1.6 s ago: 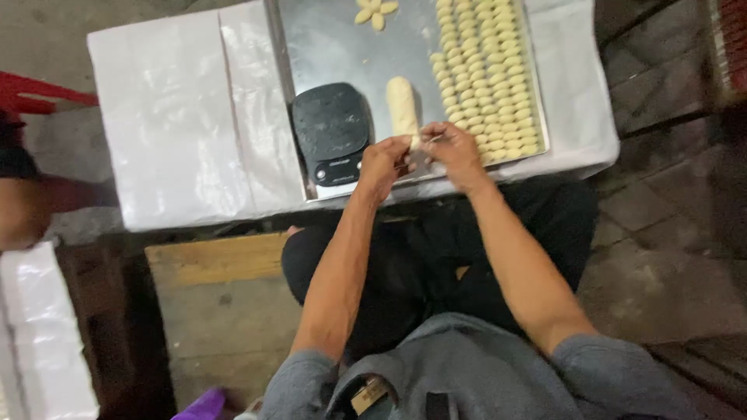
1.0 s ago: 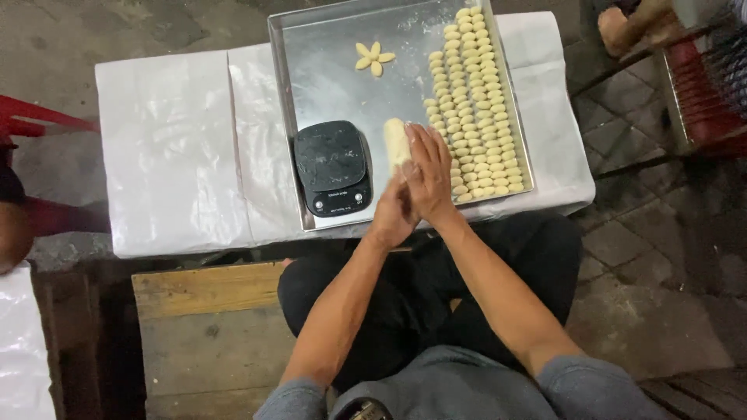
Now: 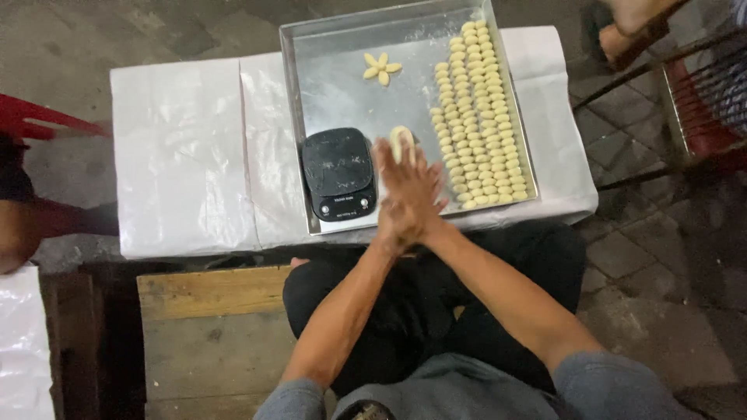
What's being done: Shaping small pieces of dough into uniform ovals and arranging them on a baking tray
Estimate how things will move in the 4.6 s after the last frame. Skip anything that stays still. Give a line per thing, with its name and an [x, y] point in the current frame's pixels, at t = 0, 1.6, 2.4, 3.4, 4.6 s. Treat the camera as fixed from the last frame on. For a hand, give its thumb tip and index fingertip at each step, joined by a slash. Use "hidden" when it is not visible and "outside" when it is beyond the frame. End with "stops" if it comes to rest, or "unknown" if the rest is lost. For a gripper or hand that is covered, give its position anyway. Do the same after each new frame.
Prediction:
small oval dough piece: hidden hidden hidden [426, 158] [437, 99]
left hand: [396, 175]/[393, 182] [400, 209]/[393, 163] [406, 160]/[426, 163] [396, 145]/[412, 138] [361, 135]/[372, 130]
right hand: [383, 186]/[391, 137] [395, 175]/[401, 131] [401, 142]/[429, 120] [429, 161]/[430, 151] [442, 99]/[441, 99]

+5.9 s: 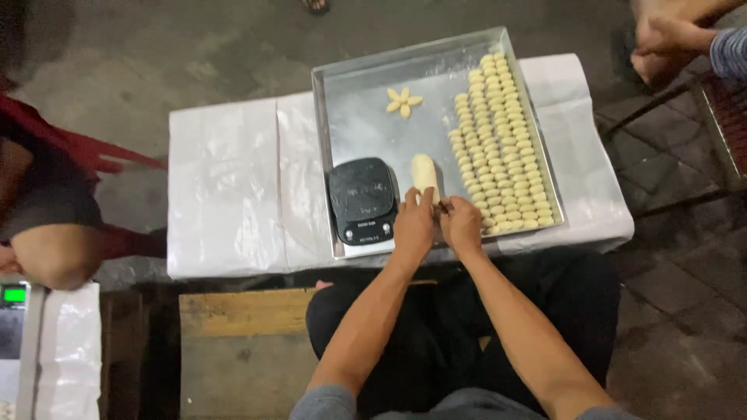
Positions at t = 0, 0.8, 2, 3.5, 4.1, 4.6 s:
small oval dough piece: hidden hidden [434, 203] [448, 208] [453, 210] [462, 213]
left hand: [425, 216]/[430, 191] [442, 226]/[439, 194] [437, 203]/[440, 195] [444, 210]/[441, 201] [449, 212]/[448, 203] [464, 214]/[460, 203]
right hand: [438, 210]/[443, 205] [455, 211]/[456, 197] [456, 216]/[454, 201] [450, 212]/[452, 200] [457, 207]/[458, 209] [471, 207]/[469, 212]

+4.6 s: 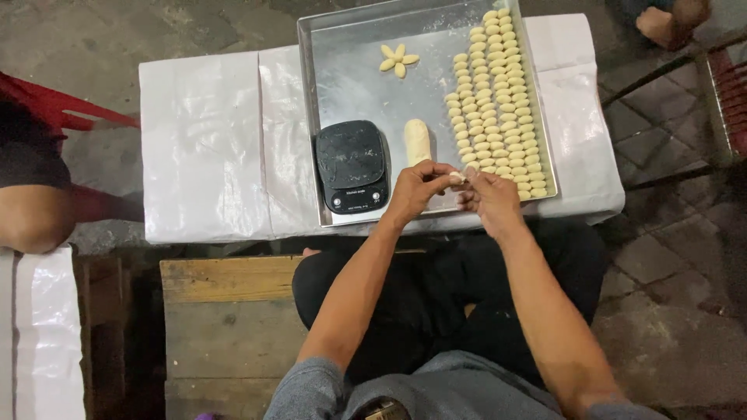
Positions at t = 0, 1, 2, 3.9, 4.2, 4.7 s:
left hand: [458, 180]/[455, 168] [440, 172]/[473, 157] [420, 163]/[442, 170] [404, 155]/[430, 155] [416, 170]/[437, 169] [420, 165]/[443, 156]
right hand: [466, 173]/[463, 178] [426, 178]/[433, 131] [419, 169]/[426, 117] [405, 171]/[414, 122] [414, 171]/[415, 117] [424, 181]/[434, 132]

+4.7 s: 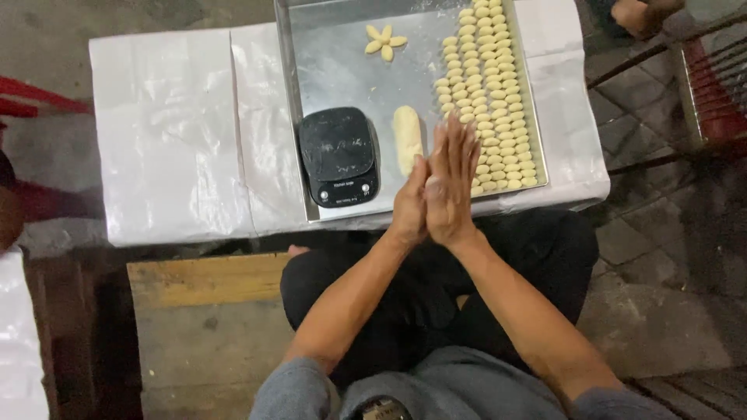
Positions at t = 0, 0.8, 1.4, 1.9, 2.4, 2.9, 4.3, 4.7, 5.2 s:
small oval dough piece: hidden [420, 186] [411, 157] [461, 144] [439, 76] [432, 83] stops
left hand: [417, 165]/[438, 154] [404, 153]/[438, 145] [363, 143]/[394, 123] [355, 139]/[378, 125] [349, 137]/[370, 122] [372, 136]/[381, 129] [397, 184]/[400, 164] [406, 187]/[409, 160] [412, 181]/[403, 154]
right hand: [427, 183]/[436, 131] [452, 139]/[453, 101] [411, 165]/[412, 154] [462, 150]/[469, 140] [441, 74]/[438, 68] [432, 111]/[437, 91] [408, 181]/[420, 169] [420, 177]/[423, 166] [429, 179]/[430, 154]

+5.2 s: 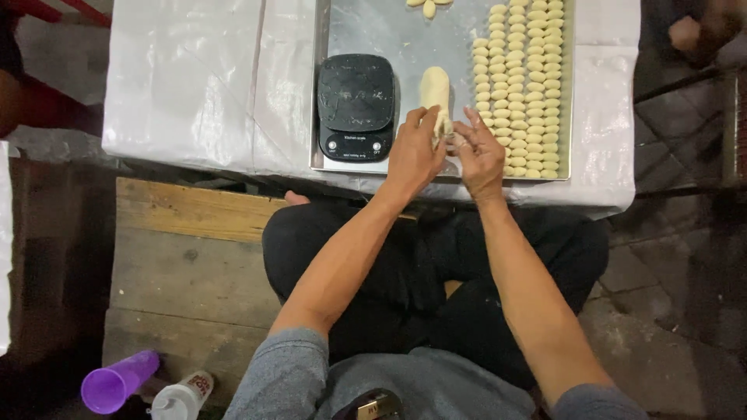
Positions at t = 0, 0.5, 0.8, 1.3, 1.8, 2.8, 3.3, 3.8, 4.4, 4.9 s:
small oval dough piece: hidden hidden [370, 97] [443, 129] [453, 131] [458, 127] [466, 131] [458, 127] [448, 127] hidden
left hand: [440, 141]/[437, 109] [386, 101]/[391, 98] [375, 101]/[363, 89] [439, 133]/[446, 123] [447, 133]/[449, 121] [456, 134]/[456, 114] [466, 136]/[467, 119] [455, 125]/[450, 118] [448, 127]/[449, 129] [490, 147]/[497, 142]
right hand: [460, 138]/[467, 111] [453, 150]/[457, 124] [447, 150]/[446, 131] [450, 136]/[453, 127] [458, 131]/[458, 128] [464, 127]/[466, 127] [471, 123]/[474, 130] [465, 126]/[467, 129] [449, 133]/[453, 124] [443, 158]/[470, 86]

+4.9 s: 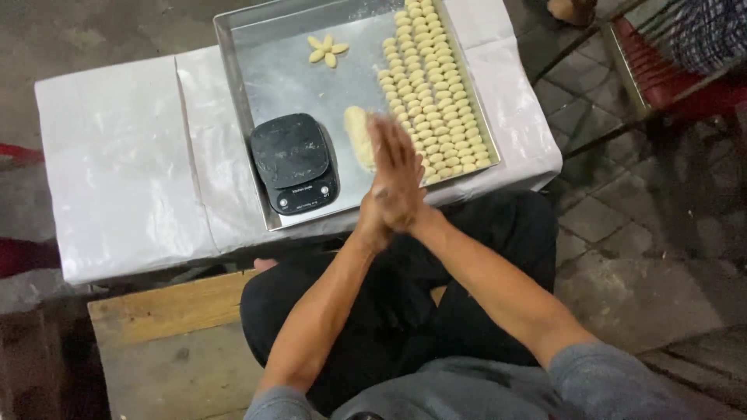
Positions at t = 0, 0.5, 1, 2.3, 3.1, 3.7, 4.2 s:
small oval dough piece: hidden hidden hidden [337, 173] [383, 56] hidden hidden
left hand: [408, 168]/[417, 159] [361, 164]/[397, 154] [355, 195]/[357, 144] [294, 149]/[335, 120] [265, 148]/[294, 129] [305, 136]/[309, 126] [362, 174]/[356, 136]
right hand: [370, 192]/[371, 124] [372, 177]/[377, 109] [347, 201]/[340, 135] [340, 171]/[328, 160] [387, 67]/[383, 60] [378, 99]/[379, 96] [377, 163]/[373, 149]

